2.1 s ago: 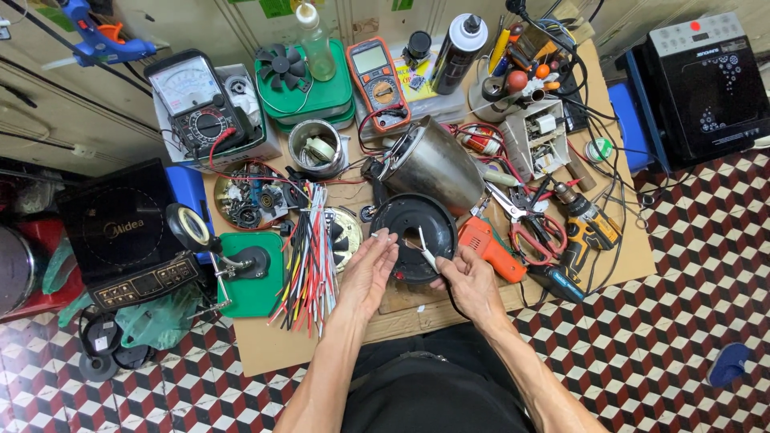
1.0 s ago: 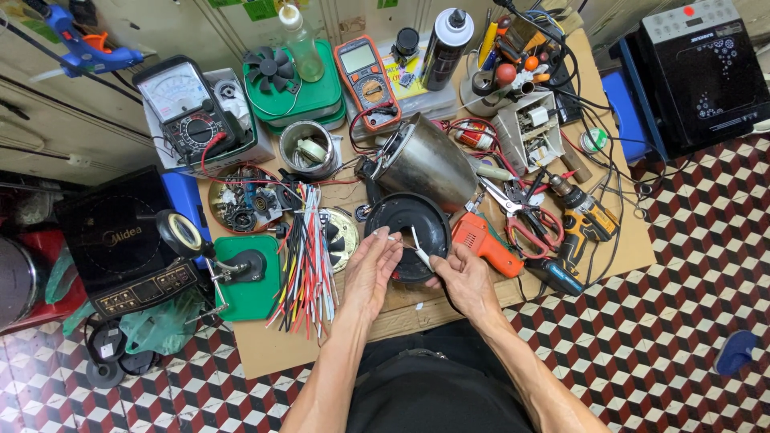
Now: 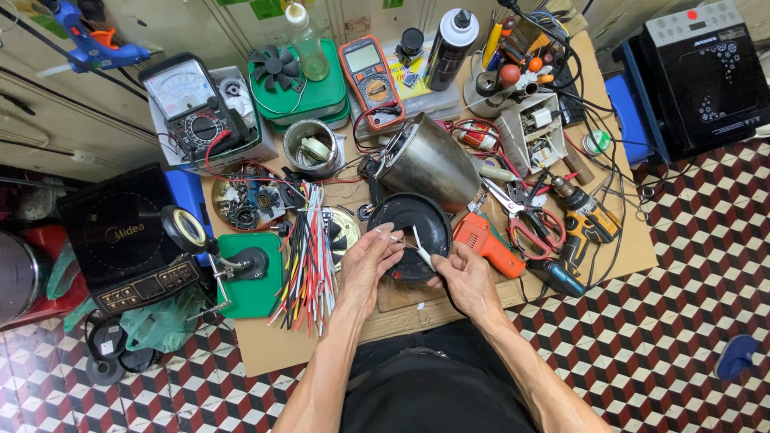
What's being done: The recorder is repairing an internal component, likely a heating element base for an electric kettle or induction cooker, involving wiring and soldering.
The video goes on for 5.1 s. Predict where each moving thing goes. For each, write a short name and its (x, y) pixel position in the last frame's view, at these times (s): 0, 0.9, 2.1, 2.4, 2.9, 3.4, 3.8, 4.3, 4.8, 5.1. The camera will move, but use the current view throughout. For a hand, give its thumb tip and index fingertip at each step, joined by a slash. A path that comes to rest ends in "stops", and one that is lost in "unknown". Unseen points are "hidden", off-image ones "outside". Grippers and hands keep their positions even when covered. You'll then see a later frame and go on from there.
black round plastic base cover: (409, 233) (410, 235) (406, 232) (405, 232) (407, 229) (411, 230) (413, 227) (413, 221) (355, 271) (335, 282)
stainless steel kettle body: (428, 162) (428, 162) (428, 162) (428, 162) (428, 162) (428, 162) (428, 162) (428, 162) (431, 181) (427, 182)
black power cord with white-sleeved ends: (425, 255) (424, 255) (423, 253) (423, 253) (419, 255) (424, 259) (426, 259) (427, 253) (377, 297) (360, 301)
left hand: (385, 233)/(391, 226) (388, 236)/(394, 228) (410, 242)/(411, 249) (418, 249)/(418, 247) (405, 238)/(415, 246) (413, 243)/(425, 243) (418, 243)/(429, 248) (422, 237)/(434, 236) (364, 284)/(377, 278) (342, 291)/(356, 283)
right hand: (434, 257)/(433, 255) (435, 256)/(433, 254) (433, 257)/(432, 253) (432, 257)/(429, 250) (435, 289)/(429, 294) (431, 283)/(428, 298) (427, 285)/(418, 292) (430, 278)/(427, 299) (416, 123)/(443, 124) (419, 129)/(433, 148)

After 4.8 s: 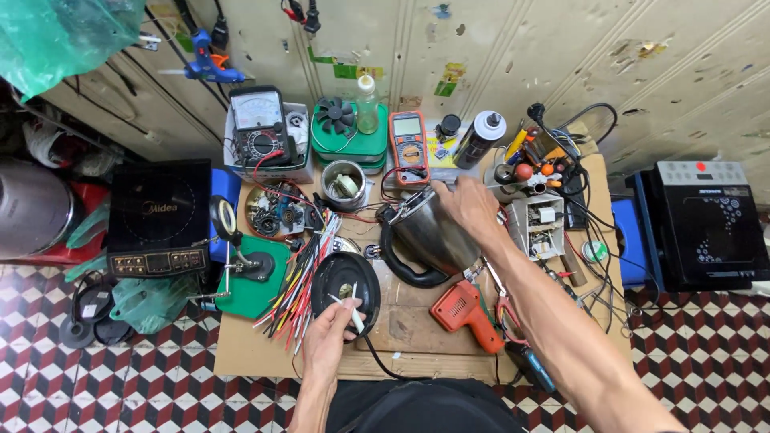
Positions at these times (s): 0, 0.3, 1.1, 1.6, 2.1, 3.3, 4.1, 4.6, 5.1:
black round plastic base cover: (345, 291) (321, 295) (336, 273) (314, 303) (333, 339) (346, 374) (313, 357) (296, 362) (292, 403)
stainless steel kettle body: (433, 235) (430, 235) (418, 279) (416, 300) (426, 365) (425, 353) (424, 366) stops
black power cord with white-sleeved ends: (357, 321) (341, 320) (350, 306) (330, 331) (348, 373) (346, 408) (333, 371) (309, 355) (270, 333)
left hand: (349, 304)/(362, 304) (328, 305)/(342, 303) (345, 289)/(355, 288) (321, 312)/(332, 311) (342, 353)/(350, 350) (353, 389)/(356, 387) (331, 351)/(345, 351) (297, 338)/(314, 334) (252, 317)/(270, 309)
right hand: (434, 182)/(456, 190) (435, 189)/(443, 208) (459, 287)/(457, 256) (457, 290)/(445, 265) (463, 337)/(443, 312) (460, 332)/(461, 320) (362, 346)/(371, 295) (354, 359)/(359, 299) (344, 379)/(336, 327)

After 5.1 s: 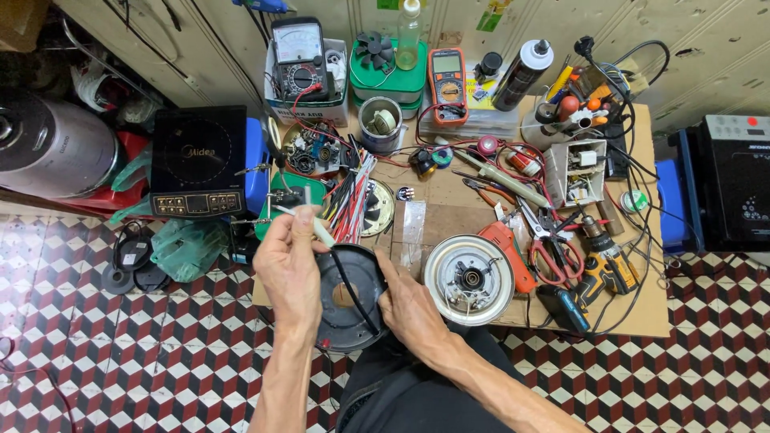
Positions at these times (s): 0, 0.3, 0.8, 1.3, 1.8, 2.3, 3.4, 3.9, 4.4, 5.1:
black round plastic base cover: (344, 297) (337, 319) (360, 319) (379, 314) stops
black power cord with white-sleeved ends: (322, 232) (305, 225) (360, 278) (422, 319) (437, 306) (444, 299) (443, 308) (428, 313) (431, 314) (434, 314)
left hand: (307, 212)/(321, 211) (277, 196)/(294, 196) (356, 253)/(367, 260) (429, 296)/(438, 305) (442, 314)/(449, 296) (445, 308)/(447, 298) (441, 305)/(447, 315) (447, 310)/(453, 310) stops
right hand: (386, 296)/(379, 245) (380, 311)/(374, 272) (406, 332)/(400, 310) (447, 290)/(434, 282) (455, 286)/(446, 288) (466, 284)/(457, 287) (468, 307)/(458, 298) (461, 313)/(454, 312) (466, 311)/(459, 312) (471, 312)/(463, 311)

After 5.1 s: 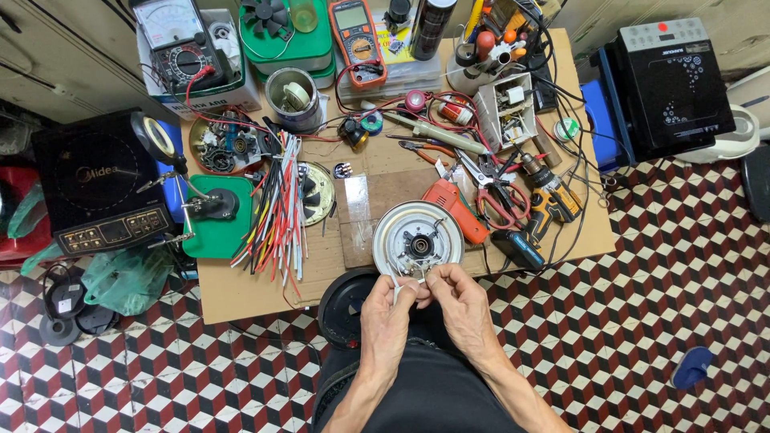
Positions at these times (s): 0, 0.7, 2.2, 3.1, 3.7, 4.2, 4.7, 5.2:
black power cord with white-sleeved ends: (397, 291) (383, 289) (392, 293) (411, 289) (407, 273) (419, 282) (442, 276) (439, 273)
left hand: (411, 285)/(417, 287) (397, 282)/(403, 286) (407, 286)/(412, 290) (420, 295)/(423, 295) (419, 272)/(418, 276) (431, 268)/(426, 270) (450, 261)/(439, 261) (447, 258)/(437, 261)
right hand: (432, 279)/(426, 280) (429, 275)/(419, 265) (429, 282)/(423, 294) (442, 280)/(436, 285) (456, 249)/(451, 254) (463, 241)/(465, 252) (472, 232)/(479, 247) (465, 241)/(484, 250)

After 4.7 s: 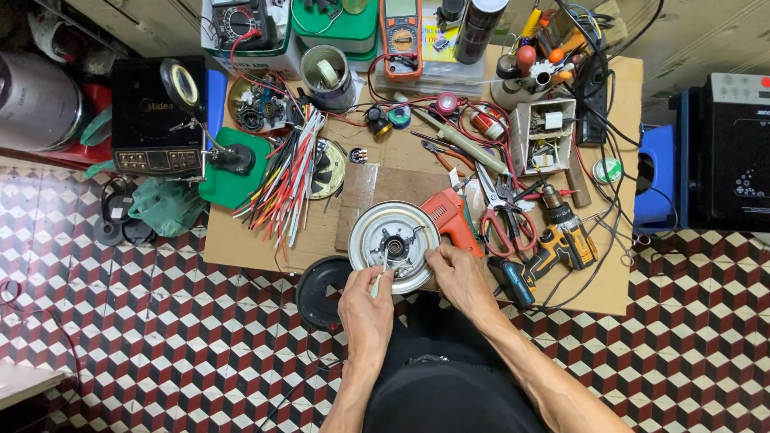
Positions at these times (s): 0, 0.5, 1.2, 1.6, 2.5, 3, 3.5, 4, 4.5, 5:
right hand: (425, 252)/(432, 269) (417, 258)/(435, 273) (408, 246)/(408, 239) (422, 248)/(421, 240) (415, 254)/(413, 245) (412, 253)/(411, 246) (405, 243)/(412, 249) (421, 262)/(423, 249) (528, 235)/(544, 233) (449, 245)/(464, 215)

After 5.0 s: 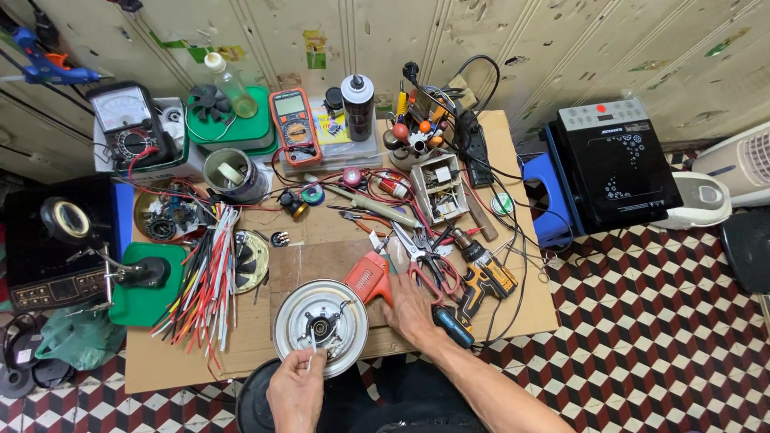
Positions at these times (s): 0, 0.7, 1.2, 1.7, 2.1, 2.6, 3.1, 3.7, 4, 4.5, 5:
black power cord with white-sleeved ends: (309, 361) (315, 367) (318, 372) (317, 381) (316, 380) (315, 382) (314, 383) (319, 376) (315, 379) (318, 381) (336, 384)
orange soldering gun: (371, 278) (411, 260) (486, 196) (467, 183) (468, 182) (466, 184) (465, 187) (466, 184) (457, 203) (376, 278) (379, 288)
left hand: (323, 353)/(318, 358) (328, 358)/(322, 360) (331, 361)/(325, 365) (329, 367)/(325, 369) (328, 366)/(323, 368) (328, 369)/(324, 372) (327, 372)/(321, 374) (330, 364)/(330, 368) (327, 366)/(325, 369) (328, 369)/(323, 372) (346, 367)/(343, 369)
right hand: (385, 306)/(391, 274) (425, 280)/(436, 253) (459, 214)/(460, 218) (450, 204)/(458, 220) (448, 204)/(457, 219) (447, 205)/(454, 220) (447, 208)/(456, 221) (447, 206)/(453, 213) (442, 223)/(451, 217) (391, 294)/(398, 272) (317, 223)/(315, 210)

